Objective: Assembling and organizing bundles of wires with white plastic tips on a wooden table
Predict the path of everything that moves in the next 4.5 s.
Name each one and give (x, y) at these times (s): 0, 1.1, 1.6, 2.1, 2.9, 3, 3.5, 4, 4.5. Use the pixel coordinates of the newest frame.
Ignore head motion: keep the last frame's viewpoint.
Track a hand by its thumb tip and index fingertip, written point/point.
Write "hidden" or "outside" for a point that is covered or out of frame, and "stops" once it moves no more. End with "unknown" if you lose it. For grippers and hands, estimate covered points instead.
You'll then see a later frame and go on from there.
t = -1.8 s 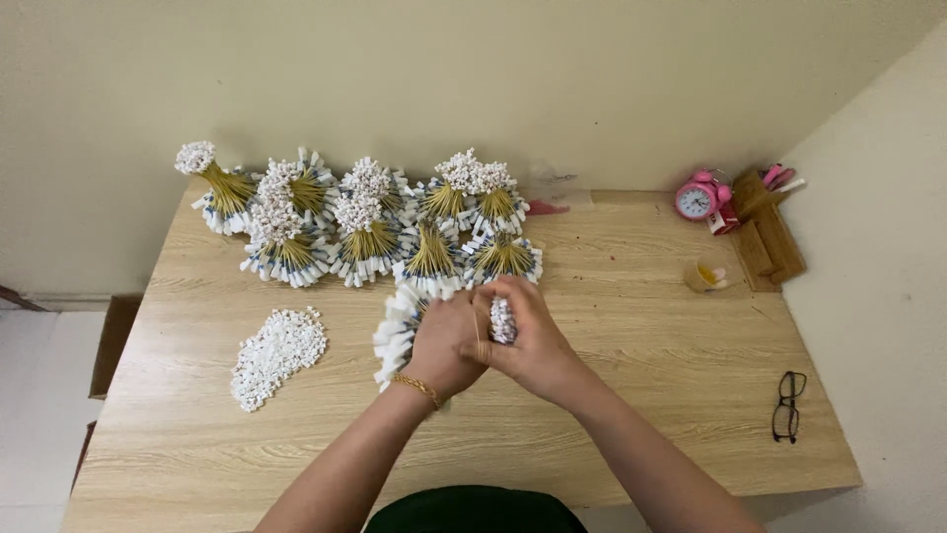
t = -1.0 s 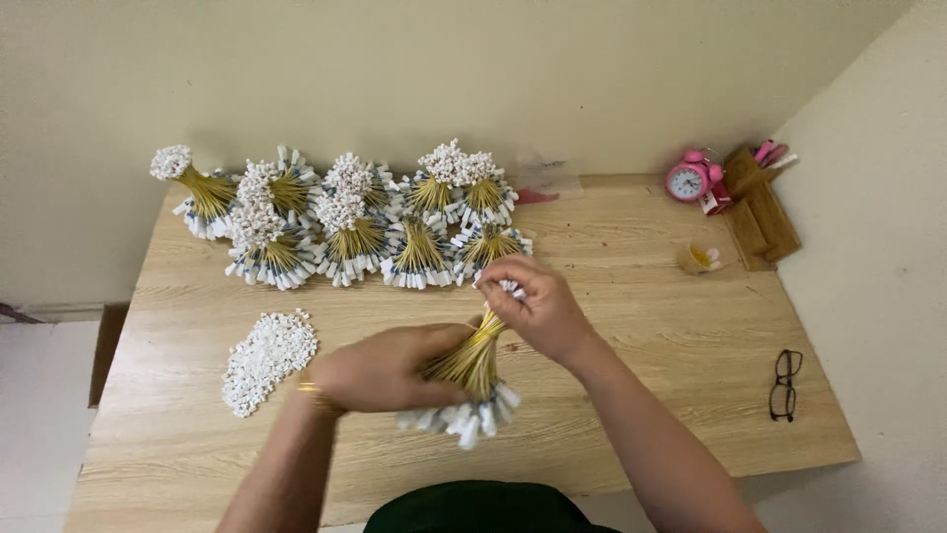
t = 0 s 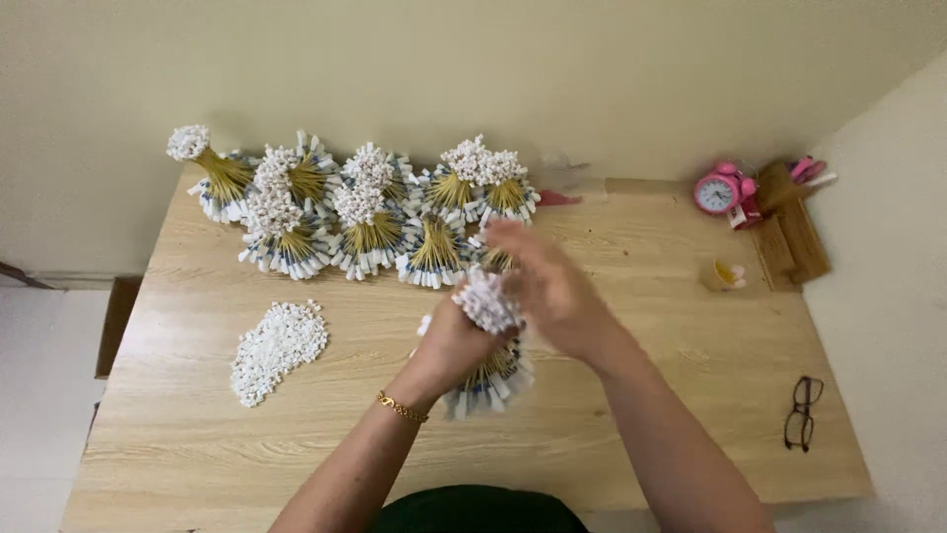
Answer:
yellow wire bundle with white tips on both ends: (482, 343) (490, 347) (485, 342) (496, 341) (445, 361) (432, 389) (388, 386) (368, 280) (442, 229)
yellow wire bundle with one bare end: (435, 249) (435, 249) (435, 249) (435, 249) (435, 249) (435, 249) (431, 252) (472, 274) (518, 270)
left hand: (521, 343)/(504, 286) (527, 331)/(497, 314) (524, 320)/(516, 314) (516, 297)/(512, 316) (468, 343)/(472, 322) (459, 357)/(465, 336) (386, 382)/(380, 353) (364, 272)/(351, 257) (448, 226)/(431, 213)
right hand: (502, 284)/(483, 241) (531, 259)/(518, 250) (507, 293)/(490, 252) (518, 278)/(501, 240) (444, 365)/(434, 288) (420, 389)/(408, 321) (431, 253)/(456, 218) (464, 269)/(463, 255) (519, 263)/(515, 252)

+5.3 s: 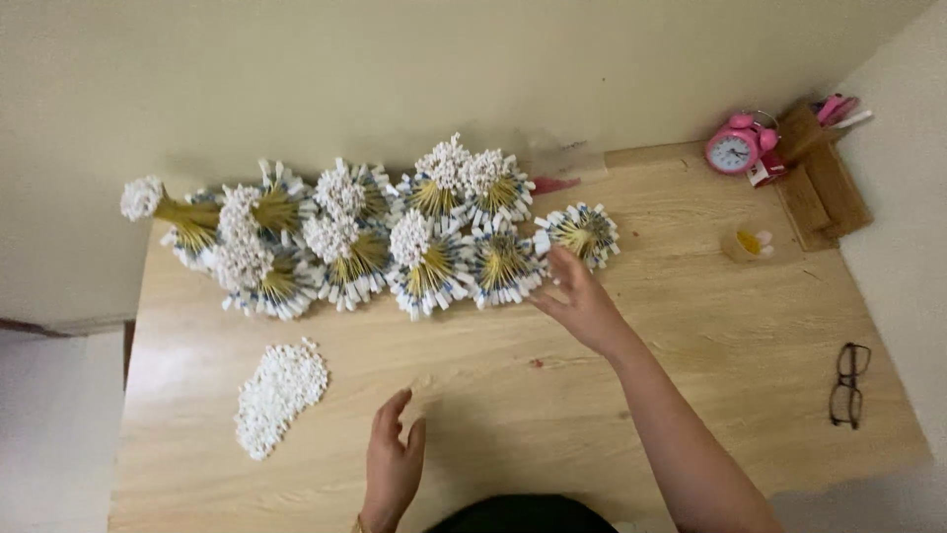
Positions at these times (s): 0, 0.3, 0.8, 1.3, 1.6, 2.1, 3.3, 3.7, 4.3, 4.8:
small red scrap: (536, 363) (536, 363) (536, 363) (536, 363) (537, 362) hidden hidden (721, 329) stops
left hand: (418, 420)/(409, 391) (463, 483)/(422, 434) (463, 484)/(422, 426) (461, 490)/(421, 432) (467, 493)/(424, 438) (461, 489)/(419, 433) (462, 488)/(423, 432) (468, 488)/(424, 431) (469, 486)/(425, 430) (469, 496)/(425, 431)
right hand: (532, 296)/(553, 244) (561, 324)/(559, 304) unknown

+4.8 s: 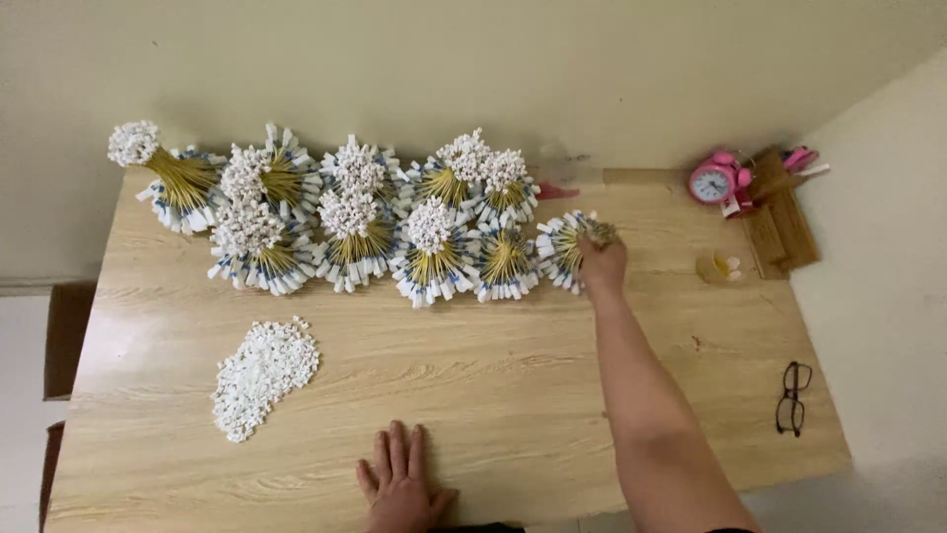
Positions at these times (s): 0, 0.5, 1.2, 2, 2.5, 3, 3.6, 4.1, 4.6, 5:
yellow wire bundle with one bare end: (576, 247) (493, 430) (433, 449) (446, 444) (429, 427) (433, 429) (411, 427) (400, 417) (431, 392) (453, 373)
thin rubber band: hidden hidden (421, 402) (445, 390) (439, 414) hidden hidden hidden hidden hidden
left hand: (454, 495)/(416, 428) (516, 478)/(464, 349) (454, 442)/(462, 415) (464, 447)/(462, 421) (443, 413)/(449, 408) (443, 414)/(439, 399) (440, 422)/(436, 397) (399, 388)/(423, 385) unknown
right hand: (583, 235)/(599, 243) (481, 394)/(513, 413) (428, 413)/(427, 406) (461, 394)/(465, 391) (455, 443)/(451, 434) (509, 321)/(509, 346) (465, 316)/(465, 315) (565, 331)/(567, 328) (735, 259)/(735, 263) (709, 261)/(714, 246)

